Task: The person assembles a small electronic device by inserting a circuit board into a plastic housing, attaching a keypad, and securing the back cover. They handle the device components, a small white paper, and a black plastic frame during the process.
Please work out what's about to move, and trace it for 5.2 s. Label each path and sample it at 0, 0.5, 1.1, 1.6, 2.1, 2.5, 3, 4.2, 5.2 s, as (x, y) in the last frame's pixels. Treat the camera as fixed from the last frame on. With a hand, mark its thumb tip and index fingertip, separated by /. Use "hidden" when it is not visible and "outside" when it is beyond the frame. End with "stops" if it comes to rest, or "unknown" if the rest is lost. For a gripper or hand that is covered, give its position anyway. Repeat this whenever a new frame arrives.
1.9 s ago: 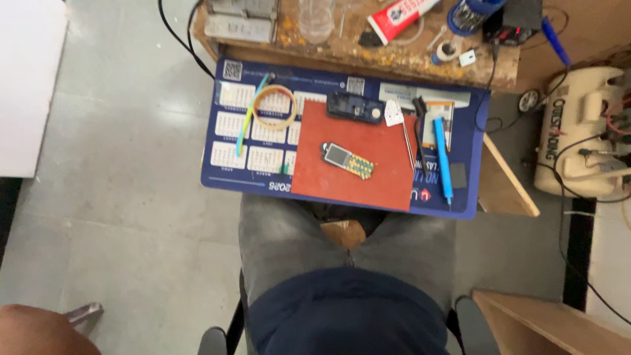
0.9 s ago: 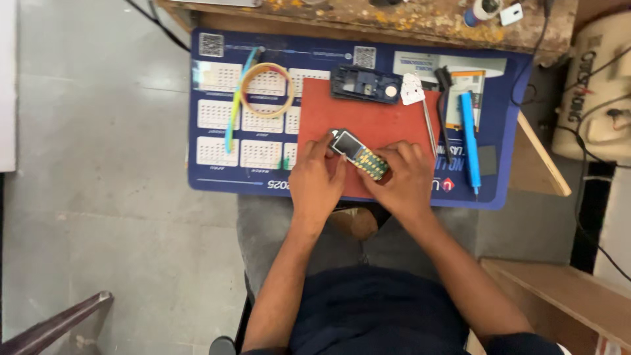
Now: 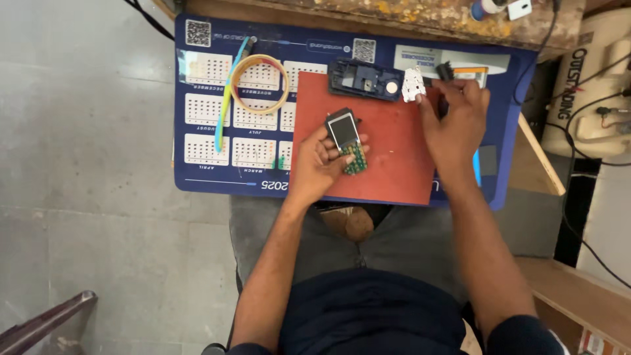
phone circuit board with screen: (347, 141) (344, 150) (314, 168) (319, 184) (301, 182) (295, 178) (317, 177) (327, 192) (339, 210)
small white keypad dome sheet: (413, 85) (436, 88) (392, 152) stops
black cleaning brush: (444, 99) (444, 99) (444, 99) (444, 99) (444, 99) (447, 104) (368, 198) (355, 219) (428, 201)
left hand: (349, 159)/(353, 125) (339, 139)/(351, 130) (279, 145)/(319, 156) (278, 168)/(327, 175) (310, 186)/(312, 168) (299, 170)/(299, 167) (316, 165)/(324, 175) (307, 185)/(327, 185) (304, 204)/(336, 214)
right hand: (416, 99)/(432, 82) (440, 92)/(447, 91) (404, 156)/(405, 153) (405, 159)/(409, 147) (454, 132)/(459, 122) (449, 115)/(455, 113) (374, 208)/(387, 197) (385, 216)/(388, 211) (454, 200)/(445, 222)

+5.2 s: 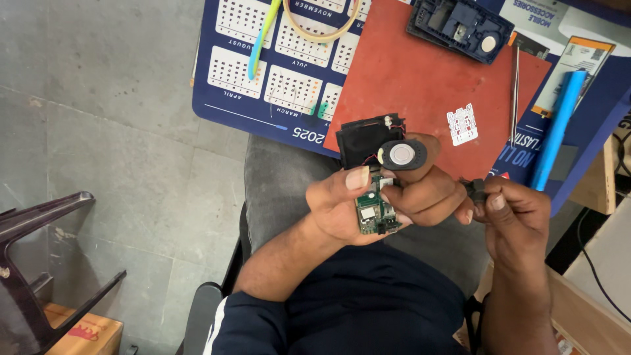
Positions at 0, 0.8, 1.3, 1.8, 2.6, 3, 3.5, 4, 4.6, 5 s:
phone circuit board with screen: (374, 179) (370, 205) (380, 234) (363, 184) (365, 169) (405, 145) (435, 147) (413, 150) (383, 140) (387, 135)
black cleaning brush: (480, 193) (501, 229) (498, 233) (549, 197) (435, 241) (426, 226) (493, 197) (495, 206) (493, 200) (510, 186)
left hand: (356, 173)/(384, 190) (374, 250)/(405, 225) (381, 298)/(460, 240) (365, 192)/(389, 197) (375, 163)/(381, 176) (430, 161)/(421, 136) (420, 166)/(442, 146) (412, 190)/(438, 148) (393, 178)/(406, 129) (386, 175)/(416, 135)
right hand: (501, 196)/(479, 215) (501, 224)/(499, 220) (503, 229)/(503, 224) (518, 210)/(525, 217) (411, 217)/(431, 199) (412, 199)/(416, 185) (448, 197)/(434, 186) (483, 214)/(492, 189) (476, 238)/(460, 206) (515, 218)/(506, 201)

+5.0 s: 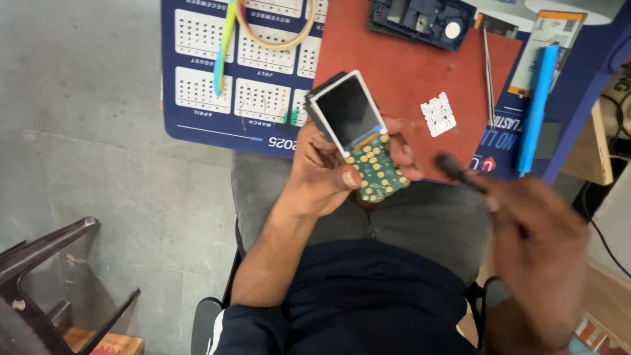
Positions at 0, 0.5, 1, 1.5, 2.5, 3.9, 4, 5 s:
phone circuit board with screen: (359, 137) (376, 127) (364, 94) (375, 97) (381, 93) (376, 95) stops
small white keypad dome sheet: (438, 114) (438, 114) (438, 111) (438, 111) (442, 121) (392, 117) stops
black cleaning brush: (475, 182) (549, 73) (527, 79) stops
left hand: (362, 177)/(389, 133) (374, 159)/(399, 124) (375, 119)/(381, 98) (381, 120)/(390, 102) (386, 119)/(395, 95) (385, 116)/(390, 100) stops
right hand: (505, 203)/(494, 187) (537, 115)/(541, 85) (426, 136)/(451, 113) (435, 125)/(449, 113) (434, 119)/(457, 106) (401, 120)/(407, 114) stops

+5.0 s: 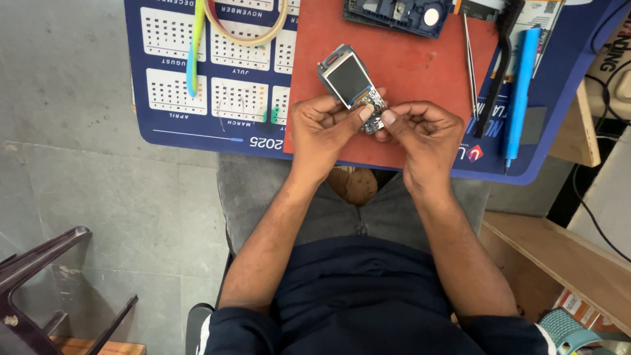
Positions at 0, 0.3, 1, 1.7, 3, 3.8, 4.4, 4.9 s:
phone circuit board with screen: (356, 91) (354, 92) (352, 93) (351, 92) (353, 91) (363, 95) (380, 119) (380, 121)
small white keypad dome sheet: (372, 112) (370, 112) (368, 115) (367, 114) (367, 112) (371, 119) (376, 143) (375, 146)
left hand: (368, 109)/(372, 97) (366, 108)/(372, 96) (364, 109)/(370, 97) (361, 108)/(368, 96) (361, 107)/(368, 96) (372, 111)/(379, 99) (379, 135)/(388, 127) (378, 137)/(388, 130)
right hand: (387, 114)/(390, 109) (386, 115)/(389, 110) (383, 114)/(386, 109) (379, 113)/(385, 109) (363, 119)/(384, 107) (380, 113)/(392, 97) (398, 139)/(382, 82) (396, 143)/(380, 83)

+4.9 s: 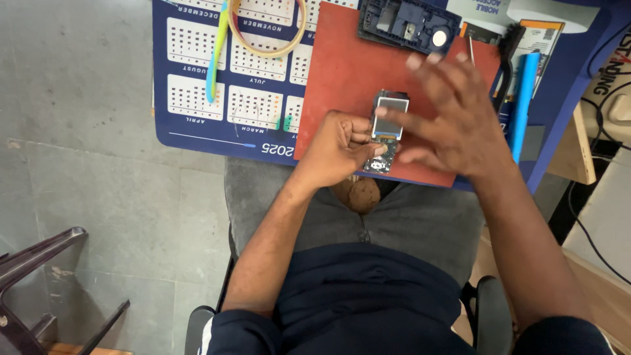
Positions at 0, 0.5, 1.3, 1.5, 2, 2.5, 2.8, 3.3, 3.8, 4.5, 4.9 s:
phone circuit board with screen: (385, 133) (383, 134) (381, 116) (381, 114) (379, 113) (389, 120) (402, 117) (419, 121) (496, 124) (461, 124) (443, 131)
small white keypad dome sheet: (380, 157) (378, 157) (388, 138) (389, 134) (387, 134) (392, 146) (402, 141) (419, 144) (487, 148) (460, 151) (449, 153)
dark blue plastic phone housing frame: (409, 26) (409, 26) (409, 26) (409, 26) (409, 26) (409, 26) (409, 26) (409, 26) (414, 30) (357, 108) (386, 131)
left hand: (383, 149)/(393, 142) (381, 148)/(392, 138) (385, 131)/(395, 124) (385, 130)/(394, 123) (386, 130)/(388, 121) (394, 139)/(396, 126) (395, 146)/(399, 132) (405, 146)/(406, 124) (394, 45)/outside (378, 128)/(325, 74) (389, 156)/(391, 113)
right hand: (401, 154)/(387, 97) (428, 132)/(424, 71) (381, 148)/(386, 129) (386, 151)/(385, 128) (386, 141)/(384, 117) (398, 140)/(394, 131) (406, 139)/(401, 132) (424, 141)/(423, 131) (494, 146)/(494, 135) (466, 149)/(468, 139) (456, 150)/(455, 140)

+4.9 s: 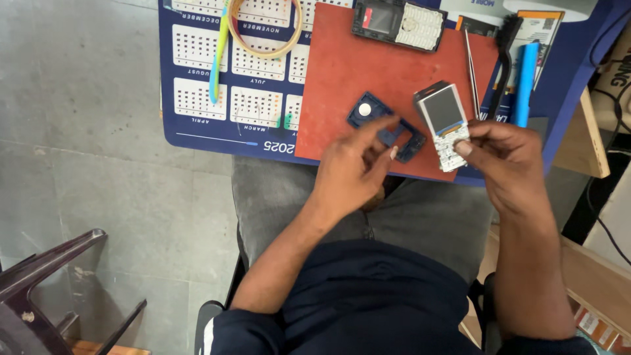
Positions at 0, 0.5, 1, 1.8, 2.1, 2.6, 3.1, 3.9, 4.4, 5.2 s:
phone circuit board with screen: (447, 126) (405, 134) (402, 132) (401, 135) (400, 133) (404, 137) (400, 136) (405, 138) (401, 144) (401, 145)
small white keypad dome sheet: (454, 149) (422, 144) (416, 142) hidden hidden hidden hidden hidden hidden hidden
left hand: (391, 152)/(392, 109) (381, 154)/(391, 98) (382, 145)/(393, 97) (376, 141)/(388, 101) (376, 141)/(390, 100) (377, 138)/(397, 89) (368, 137)/(370, 102) (373, 145)/(375, 103) (370, 137)/(363, 122) (364, 127)/(365, 116)
right hand: (460, 145)/(459, 135) (428, 141)/(418, 123) (394, 167)/(413, 114) (418, 153)/(424, 128) (393, 157)/(412, 118) (385, 144)/(402, 105) (393, 151)/(404, 129) (401, 108)/(399, 100) (389, 109)/(393, 109) (388, 116)/(380, 99)

